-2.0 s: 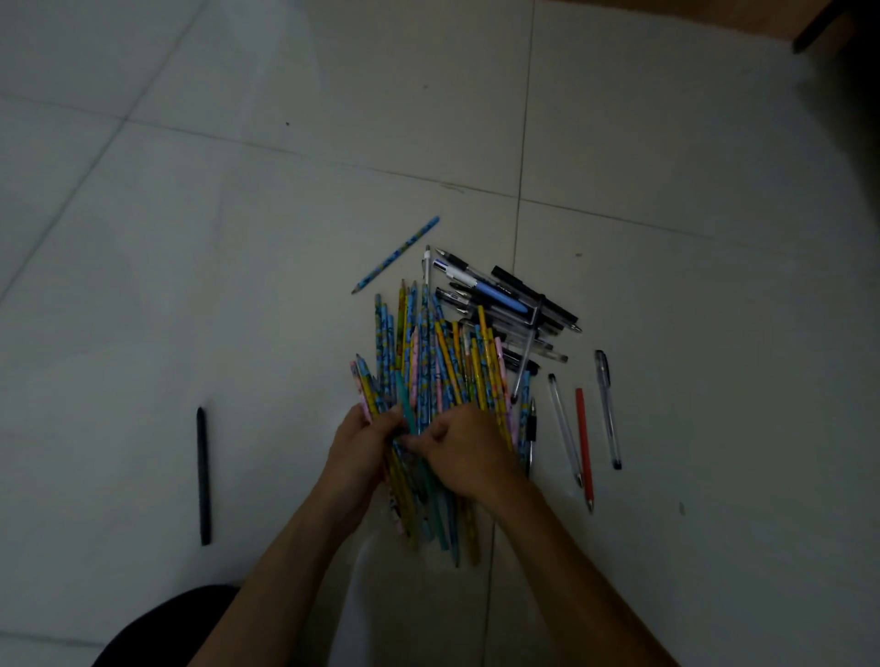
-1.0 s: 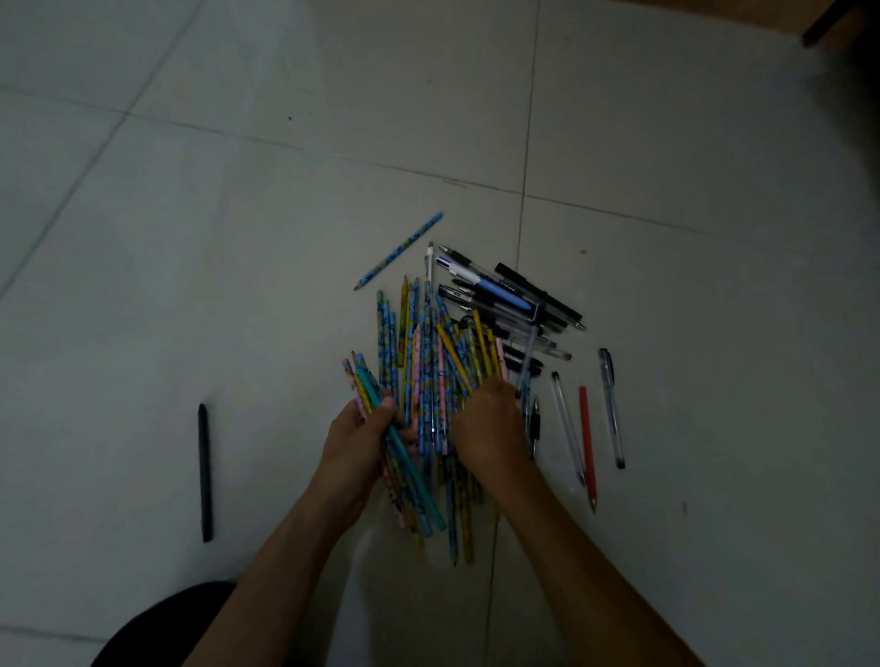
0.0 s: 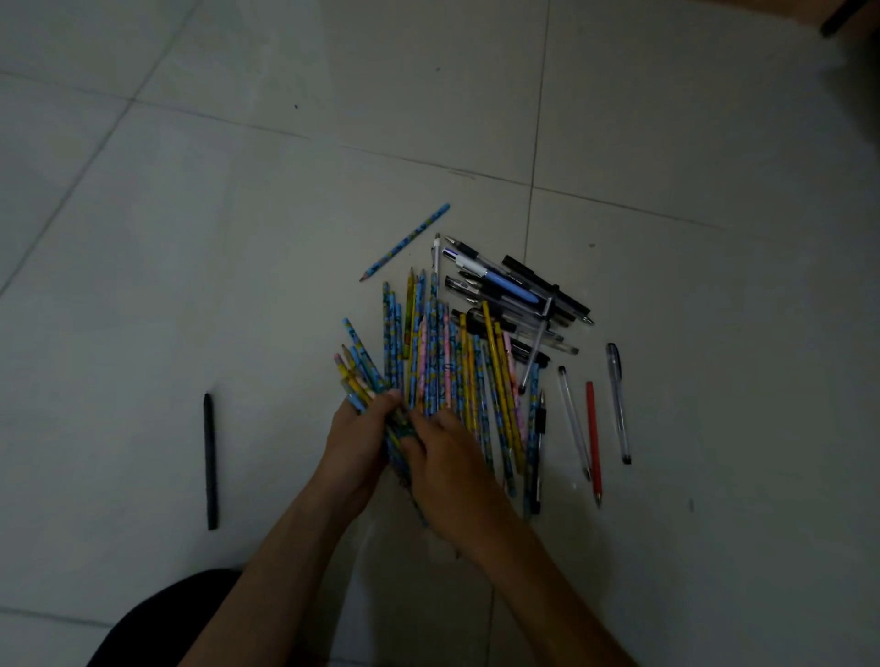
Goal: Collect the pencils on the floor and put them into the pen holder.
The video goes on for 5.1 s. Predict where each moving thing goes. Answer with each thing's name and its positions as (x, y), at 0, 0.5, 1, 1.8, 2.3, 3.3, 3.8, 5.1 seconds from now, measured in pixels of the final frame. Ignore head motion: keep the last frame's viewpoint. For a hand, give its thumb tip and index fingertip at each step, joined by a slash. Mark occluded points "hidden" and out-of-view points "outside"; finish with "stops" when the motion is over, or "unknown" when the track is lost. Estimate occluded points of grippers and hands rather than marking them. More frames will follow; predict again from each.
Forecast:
bunch of teal and patterned pencils: (392, 426) (377, 417) (359, 400) (401, 440) (402, 455) (402, 456) (401, 456) (505, 560)
bunch of yellow and pink pencils: (505, 385) (505, 385) (505, 385) (505, 385) (507, 383) (491, 388) (489, 386) (690, 568)
left hand: (395, 395)/(402, 392) (373, 380)/(363, 359) (354, 372)/(339, 354) (415, 412)/(416, 414) (409, 412)/(413, 397) (409, 409)/(414, 394) (408, 408)/(413, 395) (526, 483)/(529, 495)
right hand: (401, 427)/(403, 390) (429, 410)/(413, 418) (458, 396)/(421, 395) (377, 312)/(375, 335) (482, 375)/(493, 354) (467, 394)/(487, 400) (463, 400)/(475, 415) (653, 464)/(606, 512)

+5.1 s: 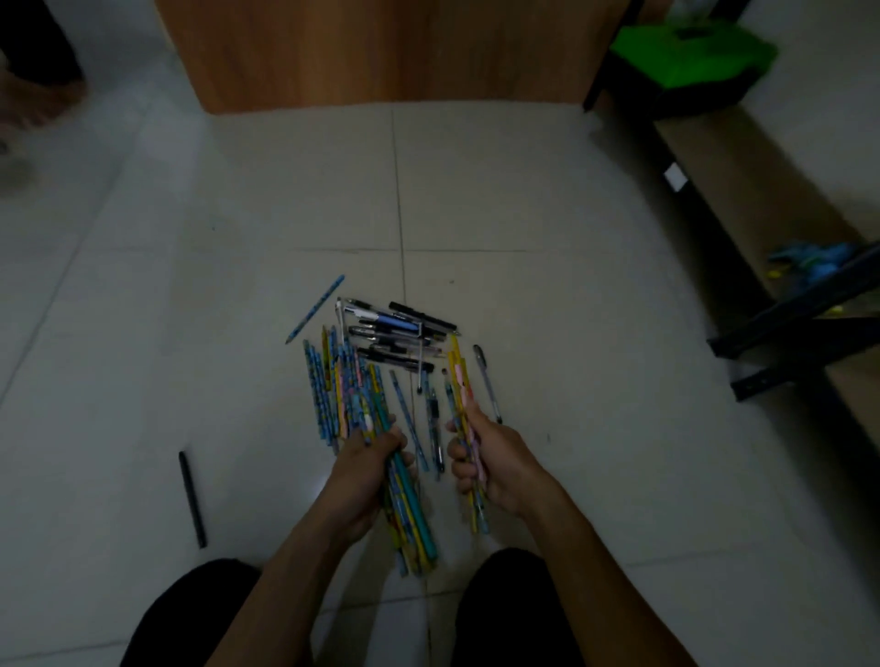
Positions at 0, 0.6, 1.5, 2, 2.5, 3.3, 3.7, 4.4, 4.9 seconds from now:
bunch of teal and patterned pencils: (393, 474) (526, 568) outside outside hidden hidden hidden hidden hidden
bunch of yellow and pink pencils: (467, 433) (766, 660) hidden hidden hidden hidden hidden hidden hidden
left hand: (398, 428)/(400, 433) (591, 553)/(592, 534) outside unknown
right hand: (467, 398)/(446, 431) (670, 584)/(650, 559) unknown

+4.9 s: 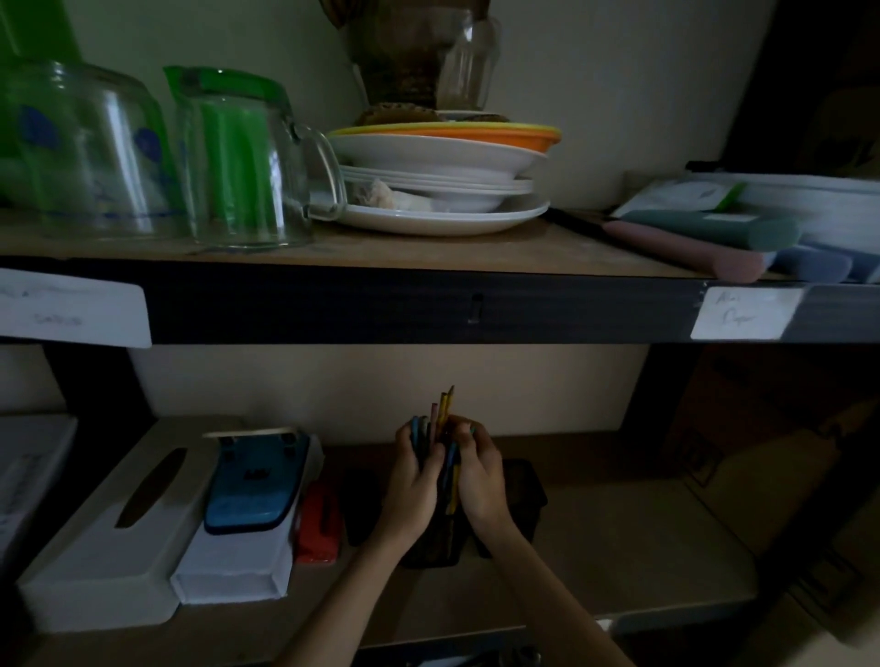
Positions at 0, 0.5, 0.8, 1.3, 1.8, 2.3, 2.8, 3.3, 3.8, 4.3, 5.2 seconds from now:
left hand: (440, 444)/(437, 422) (436, 426)/(452, 416) (431, 432)/(448, 416) (440, 457)/(444, 425) (446, 514)/(446, 462) outside outside unknown
right hand: (462, 426)/(443, 420) (464, 412)/(444, 431) (462, 422)/(455, 409) (459, 439)/(445, 423) (459, 504)/(454, 462) outside outside unknown

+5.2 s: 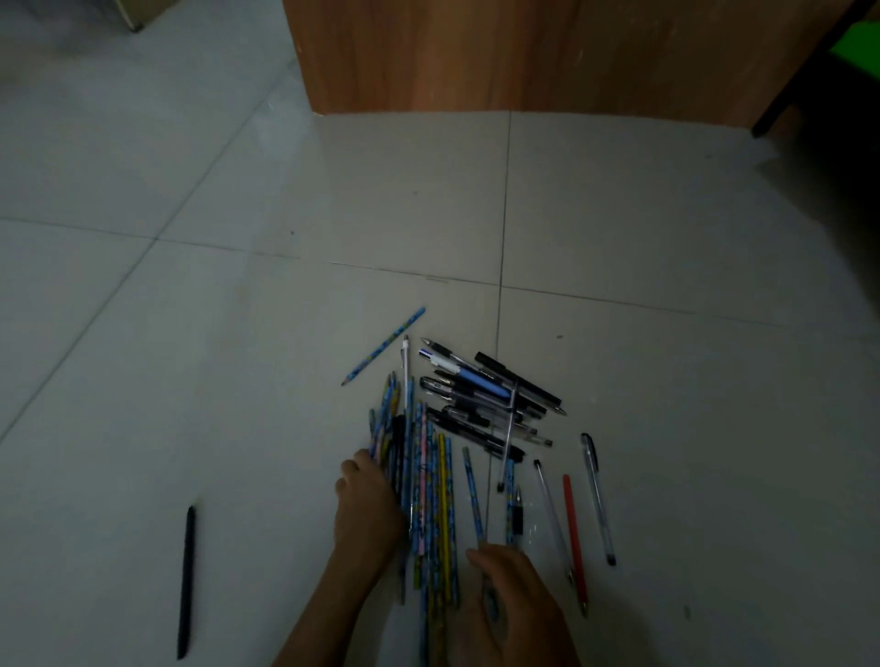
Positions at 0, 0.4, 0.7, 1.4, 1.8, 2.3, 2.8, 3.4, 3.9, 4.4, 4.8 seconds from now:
bunch of blue, pink and yellow pencils: (384, 454) (356, 509) (364, 518) (383, 525) (375, 533) (176, 550) (93, 591) (267, 531) (336, 499) (355, 503) (369, 503)
yellow patterned pencil: hidden (371, 447) (373, 456) (248, 538) (248, 538) (248, 538) (202, 542) (271, 509) hidden hidden hidden
left hand: (392, 486)/(372, 465) (361, 491)/(365, 493) (368, 517)/(375, 523) (384, 533)/(399, 516) (387, 527)/(394, 505) (184, 519)/(192, 500) (100, 553)/(107, 535) (273, 475)/(282, 483) (337, 471)/(337, 455) (365, 475)/(366, 459) (379, 467)/(382, 462)
right hand: (462, 624)/(491, 530) (434, 548)/(432, 512) (416, 465)/(423, 455) (420, 410)/(418, 390) (391, 417)/(379, 407) (299, 486)/(290, 478) (210, 543)/(220, 528) (273, 523)/(273, 516) (412, 493)/(440, 461) (434, 488)/(440, 492) (444, 499)/(440, 508)

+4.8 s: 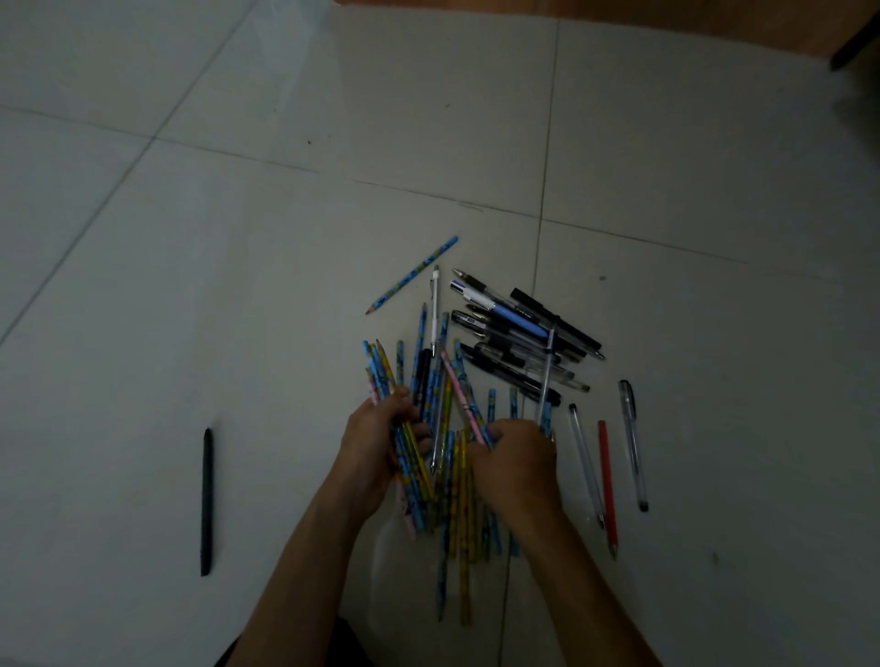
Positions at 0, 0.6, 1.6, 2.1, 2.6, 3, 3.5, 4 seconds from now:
bunch of blue, pink and yellow pencils: (399, 436) (393, 418) (387, 441) (382, 446) (385, 442) (389, 438) (394, 436) (392, 432)
bunch of blue and yellow pencils: (465, 502) (465, 502) (465, 502) (476, 495) (491, 466) (496, 460) (529, 380) (507, 435)
left hand: (412, 400)/(415, 394) (411, 389)/(418, 379) (408, 417)/(412, 423) (399, 422)/(403, 425) (403, 419)/(407, 429) (406, 418)/(413, 428) (412, 418)/(417, 423) (406, 410)/(414, 411)
right hand: (478, 437)/(474, 445) (402, 431)/(410, 403) (514, 474)/(511, 440) (435, 483)/(489, 454) (482, 478)/(494, 466) (463, 524)/(478, 496) (488, 393)/(494, 383) (469, 427)/(464, 421)

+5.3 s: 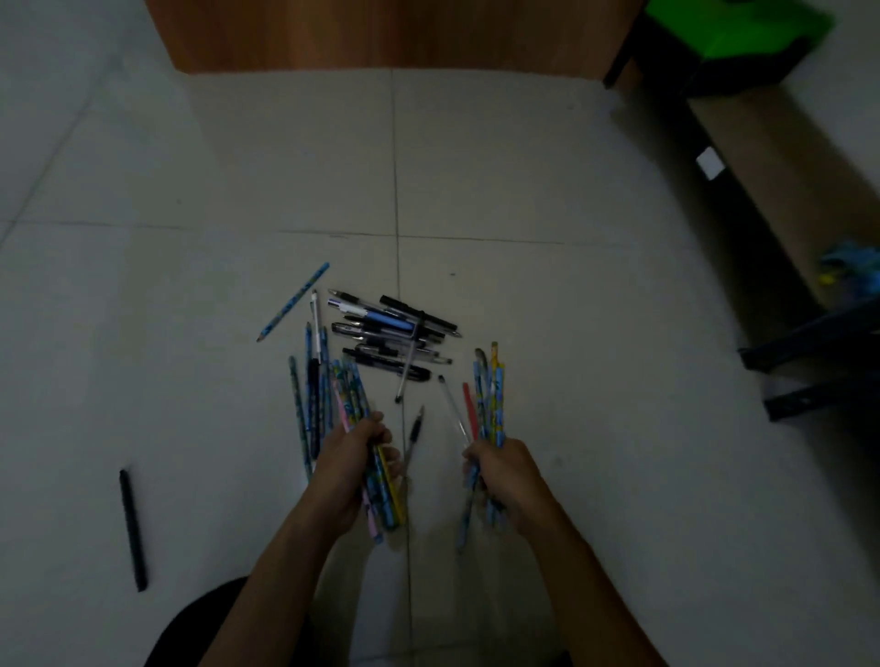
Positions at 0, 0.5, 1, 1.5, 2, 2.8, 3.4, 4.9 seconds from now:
bunch of blue, pink and yellow pencils: (366, 451) (565, 636) hidden hidden hidden hidden hidden hidden
bunch of blue and yellow pencils: (485, 443) (741, 604) outside hidden hidden hidden hidden hidden
left hand: (381, 425)/(384, 421) (601, 583)/(610, 599) unknown
right hand: (470, 448)/(466, 463) (719, 571)/(685, 587) unknown

